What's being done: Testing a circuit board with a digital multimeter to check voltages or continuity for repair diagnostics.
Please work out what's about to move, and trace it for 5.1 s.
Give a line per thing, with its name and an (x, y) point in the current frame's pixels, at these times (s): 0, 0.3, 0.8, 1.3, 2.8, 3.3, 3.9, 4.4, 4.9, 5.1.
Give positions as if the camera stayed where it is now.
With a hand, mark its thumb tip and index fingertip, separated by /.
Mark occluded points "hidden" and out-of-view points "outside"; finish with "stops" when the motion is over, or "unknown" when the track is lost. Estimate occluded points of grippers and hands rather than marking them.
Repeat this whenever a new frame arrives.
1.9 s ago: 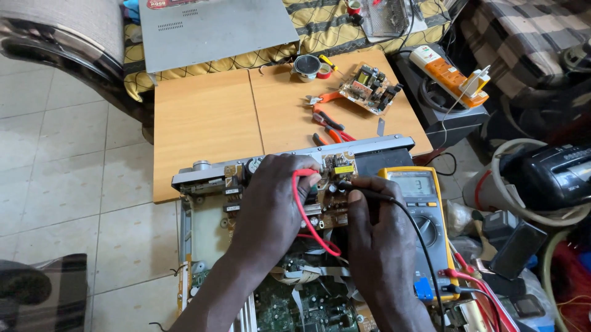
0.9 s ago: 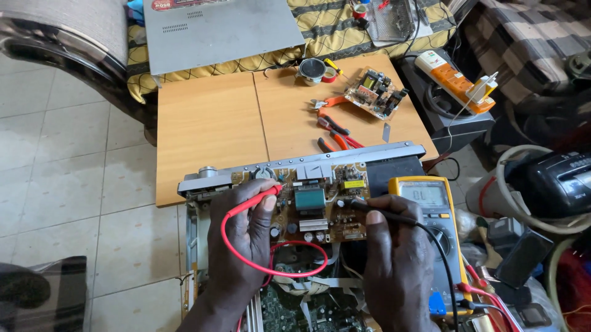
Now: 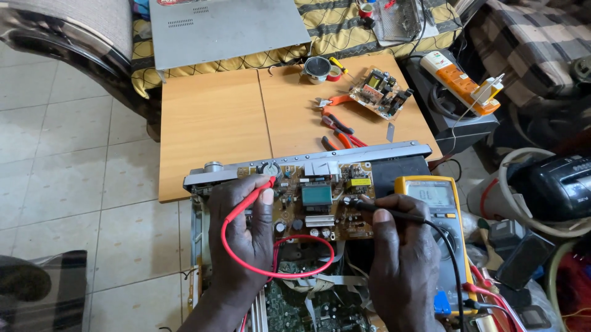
brown and green power supply circuit board: (305, 202) (304, 203) (299, 202) (292, 205) (275, 228) (283, 236) (287, 241) stops
red multimeter probe: (253, 196) (202, 184) (205, 189) (203, 193) (194, 183) (237, 210) (242, 222) stops
black multimeter probe: (388, 211) (403, 221) (372, 206) (380, 210) (382, 219) (376, 222) (379, 255) (336, 267) stops
left hand: (263, 196)/(265, 180) (209, 182)/(212, 167) (219, 185)/(216, 173) (226, 183)/(208, 178) (200, 176)/(207, 175) (253, 212)/(251, 198) (263, 229)/(268, 231) (261, 229)/(268, 240) stops
right hand: (385, 214)/(380, 205) (390, 216)/(377, 205) (347, 219)/(364, 188) (344, 227)/(363, 195) (346, 247)/(355, 241) (345, 255)/(349, 244) (366, 262)/(364, 219) (328, 271)/(320, 251) (322, 270)/(319, 253) (322, 270)/(318, 252)

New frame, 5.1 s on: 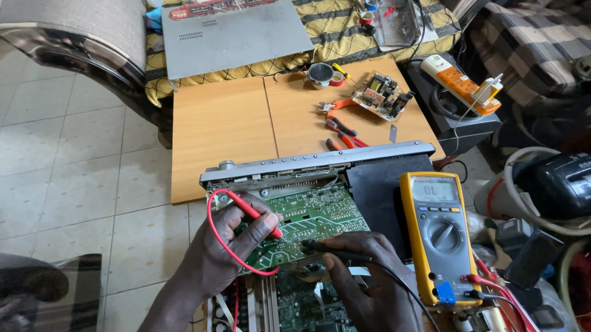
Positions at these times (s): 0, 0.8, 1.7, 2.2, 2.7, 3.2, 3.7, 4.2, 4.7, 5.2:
red multimeter probe: (254, 214) (254, 213) (255, 213) (254, 213) (254, 212) (252, 214) (250, 217) (244, 221) (239, 214) (223, 206)
black multimeter probe: (338, 253) (336, 252) (358, 251) (339, 252) (337, 251) (368, 260) (375, 258) (359, 263) (315, 224) (304, 229)
left hand: (273, 217)/(277, 233) (274, 217)/(278, 233) (274, 217)/(276, 231) (274, 217)/(276, 231) (272, 217)/(276, 230) (271, 217)/(277, 228) (270, 216)/(275, 227) (265, 217)/(270, 222) (259, 209)/(267, 209) (236, 194)/(245, 195)
right hand: (327, 257)/(323, 240) (328, 256)/(324, 241) (348, 250)/(344, 245) (331, 257)/(329, 242) (329, 256)/(326, 240) (366, 259)/(357, 254) (358, 254)/(366, 247) (342, 263)/(338, 223) (301, 277)/(296, 237) (303, 267)/(288, 242)

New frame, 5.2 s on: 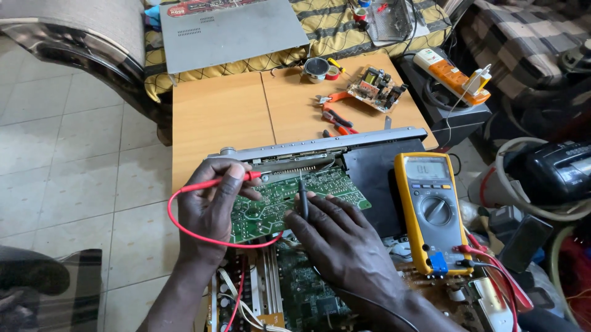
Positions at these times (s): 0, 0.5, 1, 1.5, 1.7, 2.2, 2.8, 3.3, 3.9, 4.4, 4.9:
brown and green power supply circuit board: (291, 207) (281, 190) (299, 151) (311, 183) (315, 184) (313, 189) (313, 185) stops
red multimeter probe: (226, 181) (136, 186) (160, 199) (213, 189) (224, 190) (226, 186) (230, 183) (230, 186) (240, 189) (274, 195) (274, 197)
black multimeter probe: (304, 203) (300, 169) (337, 112) (337, 152) (336, 146) (367, 148) (382, 217) (388, 192) (392, 194) (393, 193) (394, 200)
left hand: (239, 169)/(247, 172) (133, 175)/(141, 155) (162, 164)/(196, 177) (230, 164)/(237, 189) (252, 173)/(254, 169) (255, 173)/(258, 181) (249, 170)/(255, 186) (244, 168)/(251, 179) (233, 190)/(247, 170) (292, 190)/(287, 167) (289, 189)/(289, 168)
right hand: (303, 239)/(289, 215) (298, 210)/(283, 187) (317, 166)/(314, 120) (320, 164)/(306, 154) (317, 156)/(310, 148) (341, 138)/(353, 144) (361, 201)/(356, 200) (375, 189)/(375, 180) (377, 184)/(375, 178) (386, 189)/(386, 187) (389, 197)/(388, 195)

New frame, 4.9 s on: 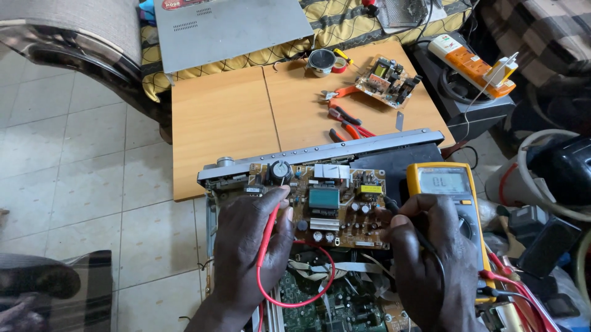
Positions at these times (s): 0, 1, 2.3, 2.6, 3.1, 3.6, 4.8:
black multimeter probe: (406, 224) (407, 231) (420, 218) (418, 205) (398, 189) (395, 186) (406, 195)
left hand: (288, 214)/(287, 192) (318, 231)/(291, 192) stops
right hand: (401, 221)/(400, 217) (402, 232)/(402, 226) (416, 220)/(421, 211) (400, 210)/(395, 200) (361, 202)/(387, 169) (358, 198)/(397, 161) (359, 206)/(403, 162)

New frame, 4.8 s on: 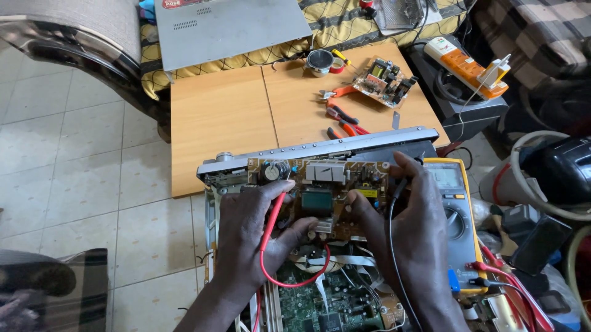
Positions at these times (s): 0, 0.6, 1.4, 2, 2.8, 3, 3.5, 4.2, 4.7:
brown and green power supply circuit board: (317, 198) (319, 203) (343, 193) (361, 175) (325, 171) (325, 178) (321, 186) stops
red multimeter probe: (274, 215) (271, 215) (229, 210) (236, 210) (263, 207) (265, 207) (263, 204) (263, 204) (267, 209)
black multimeter probe: (401, 187) (402, 193) (440, 191) (481, 170) (335, 224) (329, 215) (354, 222) (348, 223) (343, 223)
left hand: (315, 225)/(292, 185) (310, 224)/(289, 186) (243, 200)/(250, 183) (253, 197)/(263, 187) (293, 209)/(287, 188) (289, 207)/(288, 185) (285, 207)/(285, 186) (285, 205)/(285, 185) (289, 207)/(282, 185)
right hand: (355, 198)/(398, 156) (355, 202)/(377, 162) (386, 209)/(413, 173) (365, 229)/(446, 198) (316, 248)/(307, 235) (316, 249)/(303, 230) (315, 257)/(333, 242) (316, 253)/(327, 243) (312, 258)/(325, 245)

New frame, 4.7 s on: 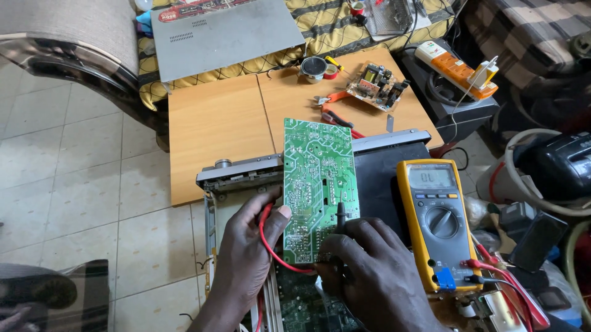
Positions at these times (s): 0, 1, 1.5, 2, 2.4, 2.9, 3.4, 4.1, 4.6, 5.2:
red multimeter probe: (266, 213) (253, 227) (250, 241) (254, 254) (255, 258) stops
black multimeter probe: (341, 224) (335, 226) (335, 222) (352, 255) (342, 260) (338, 259) (339, 261) (345, 257) stops
left hand: (288, 211)/(280, 189) (270, 219)/(269, 204) (270, 225)/(271, 222) (278, 243)/(276, 236) (281, 247)/(280, 242) stops
right hand: (312, 260)/(324, 247) (310, 263)/(321, 244) (307, 264)/(321, 245) (347, 243)/(333, 239) (330, 254)/(323, 244) (328, 255)/(320, 246) (327, 254)/(321, 245) (333, 252)/(325, 241) stops

